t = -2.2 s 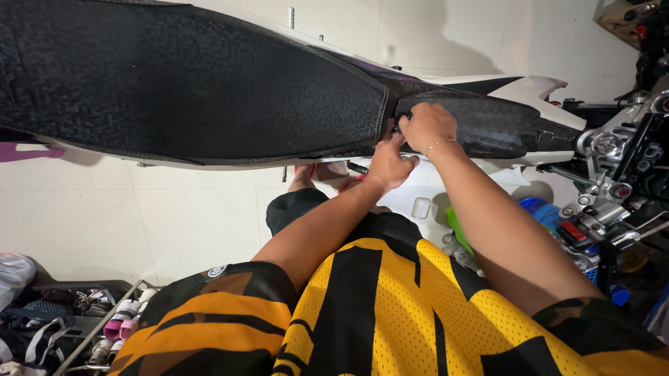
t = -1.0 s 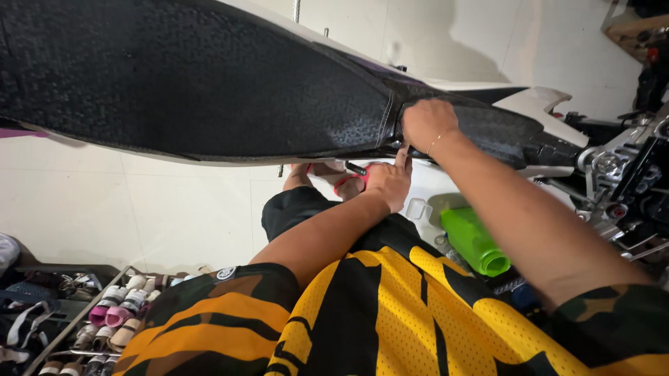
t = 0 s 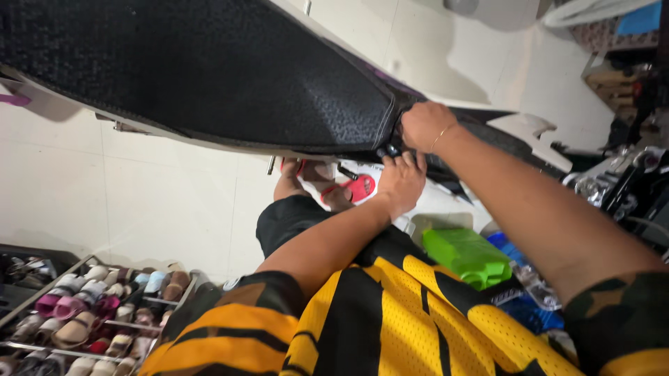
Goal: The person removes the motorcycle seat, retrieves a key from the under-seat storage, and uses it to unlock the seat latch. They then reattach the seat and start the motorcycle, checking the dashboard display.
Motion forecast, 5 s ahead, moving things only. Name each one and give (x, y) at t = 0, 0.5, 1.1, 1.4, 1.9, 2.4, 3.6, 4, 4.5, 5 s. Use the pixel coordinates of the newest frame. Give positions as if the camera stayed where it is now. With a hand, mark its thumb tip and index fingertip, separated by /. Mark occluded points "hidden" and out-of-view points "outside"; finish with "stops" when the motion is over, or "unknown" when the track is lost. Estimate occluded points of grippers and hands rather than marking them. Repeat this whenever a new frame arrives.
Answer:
motorcycle key with black keychain: hidden hidden hidden hidden (409, 129) (403, 148) (402, 148) (410, 134) (425, 128) (469, 149)
left hand: (411, 186)/(420, 152) (424, 204)/(438, 147) (417, 201)/(441, 144) (418, 201)/(441, 142) (411, 182)/(410, 143) (412, 161)/(406, 144) (400, 168)/(407, 148) (401, 169)/(395, 137) (401, 170)/(394, 137) (414, 145)/(440, 116)
right hand: (407, 135)/(415, 133) (406, 133)/(414, 130) (412, 134)/(417, 132) (413, 134)/(418, 130) (413, 139)/(419, 134) (412, 135)/(416, 131) (411, 135)/(413, 132) (422, 138)/(423, 135) (422, 136)/(427, 130) (475, 154)/(471, 166)

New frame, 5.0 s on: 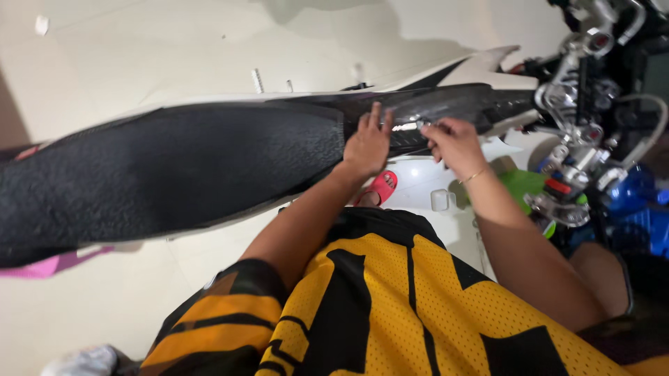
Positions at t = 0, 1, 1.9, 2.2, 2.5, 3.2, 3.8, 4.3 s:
motorcycle key with black keychain: (417, 126) (559, 164) (617, 78) (624, 88) (615, 94) (627, 100) hidden hidden
left hand: (378, 144)/(386, 110) (575, 171)/(549, 163) (624, 84)/(600, 95) (631, 89)/(600, 107) (625, 88)/(594, 100) (626, 107)/(612, 98) (618, 98)/(613, 96) (612, 106)/(603, 103)
right hand: (423, 129)/(428, 139) (552, 175)/(565, 175) outside outside outside outside outside outside

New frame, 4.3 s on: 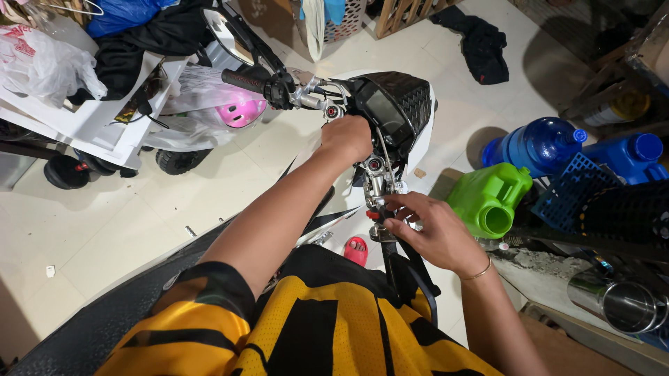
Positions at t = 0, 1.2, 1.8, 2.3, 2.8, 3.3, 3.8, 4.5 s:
left hand: (357, 143)/(357, 142) (351, 136)/(354, 138) (350, 143)/(345, 125) (350, 136)/(354, 135) (349, 135)/(353, 132) (355, 132)/(357, 130) (354, 130)/(356, 128) (353, 128)/(354, 125)
right hand: (385, 224)/(386, 202) (388, 223)/(392, 202) (385, 226)/(391, 204) (386, 230)/(393, 210) stops

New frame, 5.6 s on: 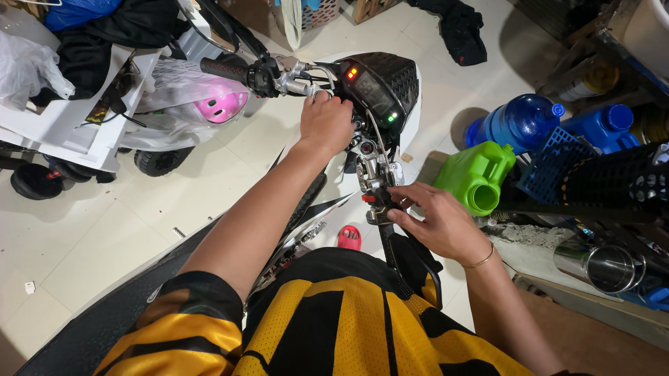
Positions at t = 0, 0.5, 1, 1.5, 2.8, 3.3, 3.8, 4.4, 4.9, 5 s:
left hand: (350, 123)/(345, 116) (355, 113)/(346, 111) (355, 111)/(344, 114) (352, 111)/(342, 117) (261, 88)/(254, 82) (247, 67)/(247, 69) (246, 69)/(245, 72) (244, 72)/(246, 77) (244, 80)/(244, 82) (244, 79)/(244, 81)
right hand: (390, 215)/(393, 193) (390, 217)/(394, 196) (390, 215)/(394, 194) (386, 208)/(390, 187) (386, 195)/(390, 169) (370, 206)/(374, 179) (358, 207)/(363, 182) (334, 136)/(345, 136) (339, 118)/(346, 121) (341, 118)/(347, 121)

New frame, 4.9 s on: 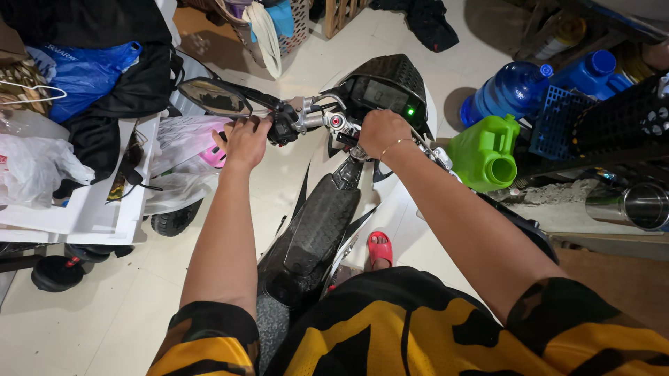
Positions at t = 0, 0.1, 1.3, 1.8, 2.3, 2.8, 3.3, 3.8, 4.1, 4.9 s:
right hand: (367, 133)/(373, 134) (369, 133)/(373, 134) (370, 129)/(369, 126) (370, 131)/(375, 130) (372, 131)/(372, 128) (369, 131)/(372, 129) (372, 135)/(375, 128) (365, 136)/(377, 119) (364, 135)/(376, 127) (364, 134)/(376, 129)

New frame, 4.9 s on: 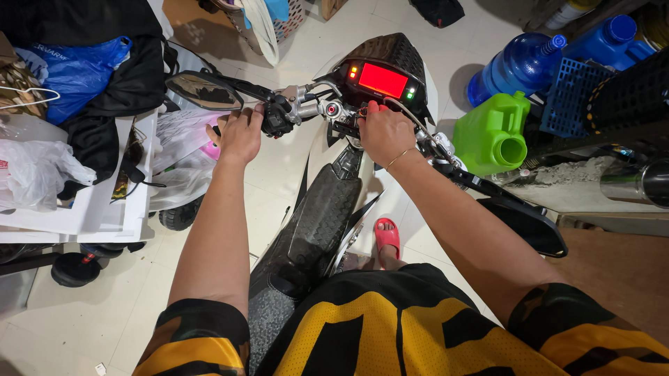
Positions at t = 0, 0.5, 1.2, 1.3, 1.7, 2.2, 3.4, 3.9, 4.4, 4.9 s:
right hand: (361, 122)/(374, 116) (361, 121)/(374, 117) (362, 122)/(375, 119) (364, 122)/(375, 119) (371, 124)/(372, 114) (374, 118)/(374, 114) (365, 123)/(373, 118) stops

